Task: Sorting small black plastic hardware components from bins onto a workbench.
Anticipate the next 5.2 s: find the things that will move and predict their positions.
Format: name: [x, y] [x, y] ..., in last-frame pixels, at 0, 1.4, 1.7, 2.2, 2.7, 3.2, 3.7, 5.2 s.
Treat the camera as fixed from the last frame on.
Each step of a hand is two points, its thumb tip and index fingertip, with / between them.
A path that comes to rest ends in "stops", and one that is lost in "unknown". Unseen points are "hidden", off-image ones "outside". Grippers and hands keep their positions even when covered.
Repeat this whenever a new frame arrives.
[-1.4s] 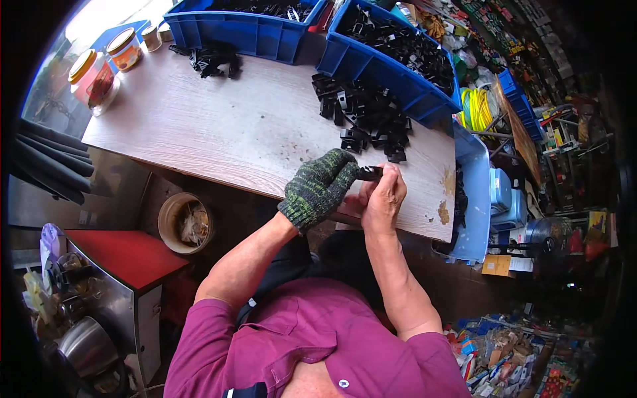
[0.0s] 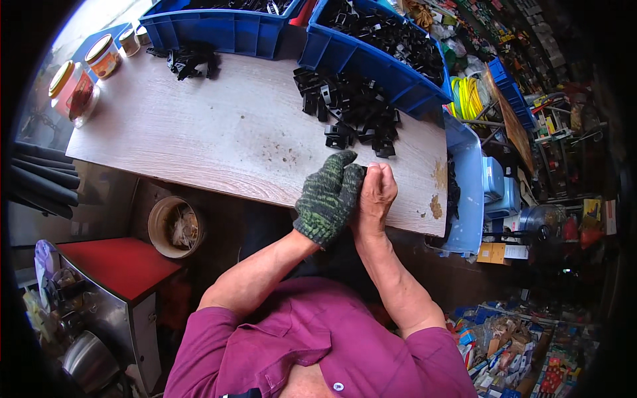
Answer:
small black plastic clip: hidden [376, 163] [372, 156] [371, 150] [373, 163] [374, 162] [372, 159] hidden
long black plastic lever: hidden hidden hidden hidden hidden [201, 83] [254, 103] [445, 162]
left hand: [352, 168]/[350, 155] [369, 171]/[370, 149] [373, 161]/[365, 156] [361, 149]/[360, 139] [196, 73]/[197, 61] [190, 93]/[188, 86] [244, 111]/[240, 109] [321, 142]/[316, 121]
right hand: [374, 163]/[367, 177] [386, 160]/[385, 167] [374, 152]/[372, 160] [366, 153]/[362, 148] [387, 154]/[372, 167] [389, 154]/[373, 167] [383, 153]/[372, 168] [455, 158]/[444, 162]

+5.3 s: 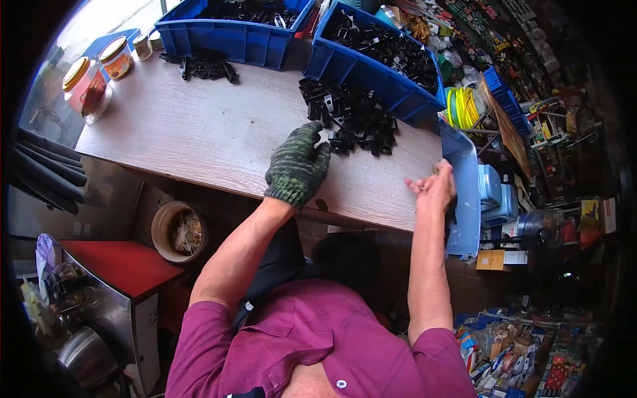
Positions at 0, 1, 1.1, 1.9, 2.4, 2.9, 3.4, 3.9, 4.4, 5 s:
small black plastic clip: hidden hidden hidden hidden hidden [346, 134] [350, 140] [359, 150] stops
long black plastic lever: [230, 73] [230, 73] [230, 73] [230, 73] [230, 73] [230, 73] [230, 73] [230, 73] [230, 73] [244, 78]
left hand: [325, 146]/[321, 126] [340, 148]/[341, 133] [337, 143]/[339, 128] [342, 154]/[340, 139] [342, 156]/[341, 143] [337, 136]/[335, 130] [348, 154]/[349, 128] [263, 98]/[268, 79] [216, 80]/[215, 66] [244, 89]/[250, 82]
right hand: [445, 160]/[436, 165] [351, 136]/[351, 142] [351, 135]/[351, 141] [348, 143]/[348, 138] [345, 139]/[346, 143] [346, 133]/[345, 144] [346, 139]/[343, 139] [367, 141]/[358, 155] stops

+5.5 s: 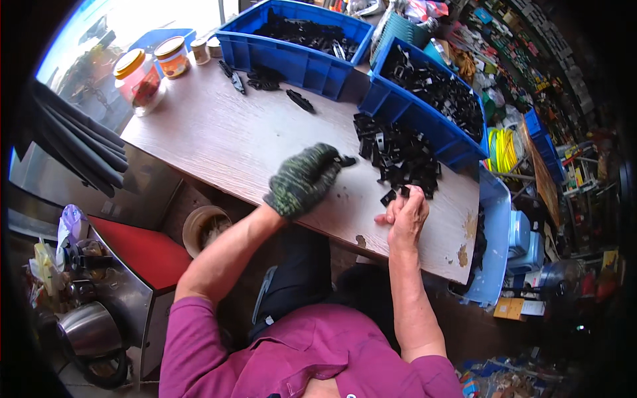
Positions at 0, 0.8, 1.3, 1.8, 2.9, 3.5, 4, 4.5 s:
long black plastic lever: [344, 161] [391, 196] [404, 199] [473, 212] hidden hidden hidden hidden
small black plastic clip: [388, 197] hidden hidden hidden [404, 194] [408, 200] [409, 201] [416, 197]
long black plastic lever: [300, 100] [300, 100] [300, 100] [300, 100] [300, 100] [308, 106] [314, 109] [380, 183]
left hand: [338, 166]/[337, 154] [381, 194]/[382, 186] [397, 199]/[398, 184] [389, 200]/[391, 193] [403, 194]/[400, 185] [308, 97]/[301, 90] [310, 104]/[296, 106] [371, 187]/[368, 178]
right hand: [415, 186]/[401, 191] [412, 191]/[400, 194] [416, 193]/[407, 200] [492, 209]/[482, 214] [408, 195]/[403, 194] [416, 192]/[411, 205] [420, 194]/[412, 204] [426, 194]/[415, 198]

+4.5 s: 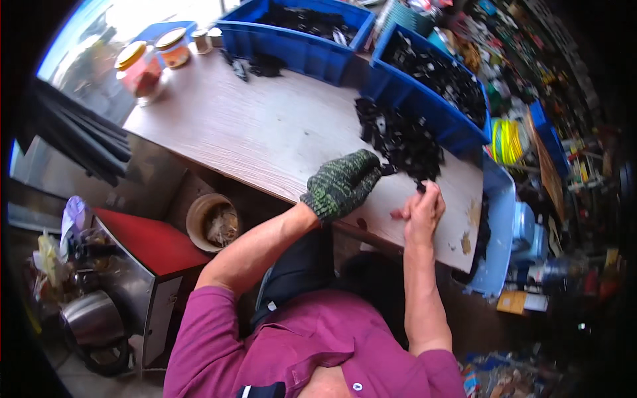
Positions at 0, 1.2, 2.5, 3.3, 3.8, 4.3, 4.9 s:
long black plastic lever: [384, 170] [447, 196] hidden hidden hidden hidden hidden
small black plastic clip: hidden hidden hidden [391, 168] [373, 166] [381, 168] [381, 170]
left hand: [375, 175]/[373, 166] [374, 148]/[379, 140] [365, 156]/[361, 148] [362, 174]/[374, 160] [367, 154]/[365, 150] [294, 70]/[279, 55] [283, 101]/[281, 91]
right hand: [431, 183]/[419, 187] [463, 194]/[453, 204] [414, 174]/[413, 181] [378, 160]/[378, 163] [378, 159]/[374, 161] [389, 158]/[381, 172] [391, 159]/[383, 174]

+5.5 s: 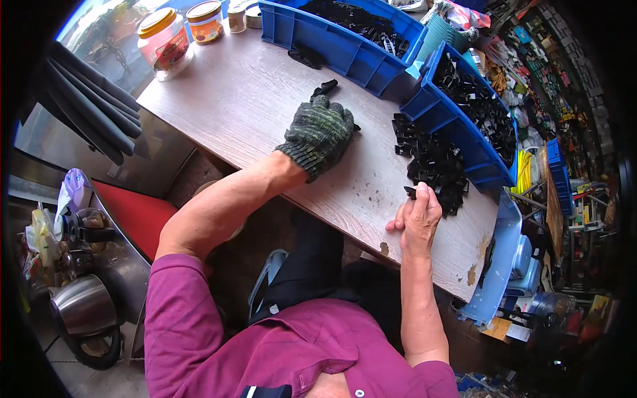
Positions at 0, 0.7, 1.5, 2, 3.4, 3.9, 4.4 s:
long black plastic lever: [355, 127] [373, 156] [392, 190] [410, 200] [494, 240] stops
left hand: [349, 131]/[343, 121] [366, 171]/[369, 156] [376, 191]/[376, 181] [398, 192]/[398, 183] [415, 161]/[412, 150] [430, 206]/[428, 194] [425, 206]/[424, 196]
right hand: [423, 184]/[411, 196] [424, 184]/[412, 196] [428, 184]/[414, 194] [426, 188]/[413, 200] [461, 207]/[450, 206] [435, 198]/[428, 201] [436, 199]/[425, 197]

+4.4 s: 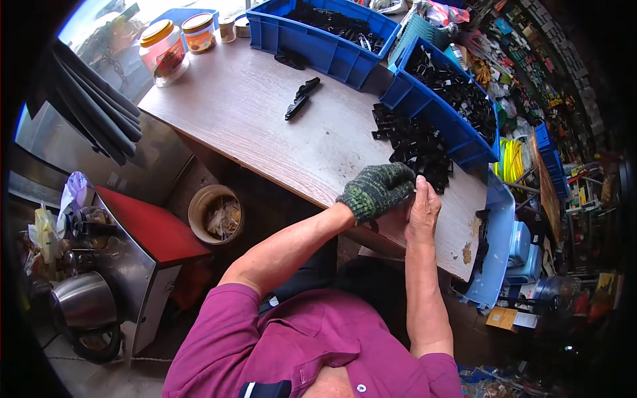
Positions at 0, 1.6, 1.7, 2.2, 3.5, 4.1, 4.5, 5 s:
long black plastic lever: [296, 107] [293, 105] [299, 103] [328, 129] [413, 185] [479, 210] [473, 210] [473, 210]
left hand: [410, 184]/[408, 176] [304, 101]/[284, 104] [306, 102]/[286, 104] [319, 123]/[308, 115] [407, 190]/[404, 173] [406, 189]/[406, 172] [408, 194]/[408, 179] [412, 197]/[412, 183]
right hand: [421, 179]/[410, 178] [420, 174]/[408, 182] [421, 175]/[409, 182] [422, 176]/[410, 185] [422, 181]/[414, 193] [486, 206]/[486, 205] [433, 192]/[438, 183] [437, 190]/[439, 191]

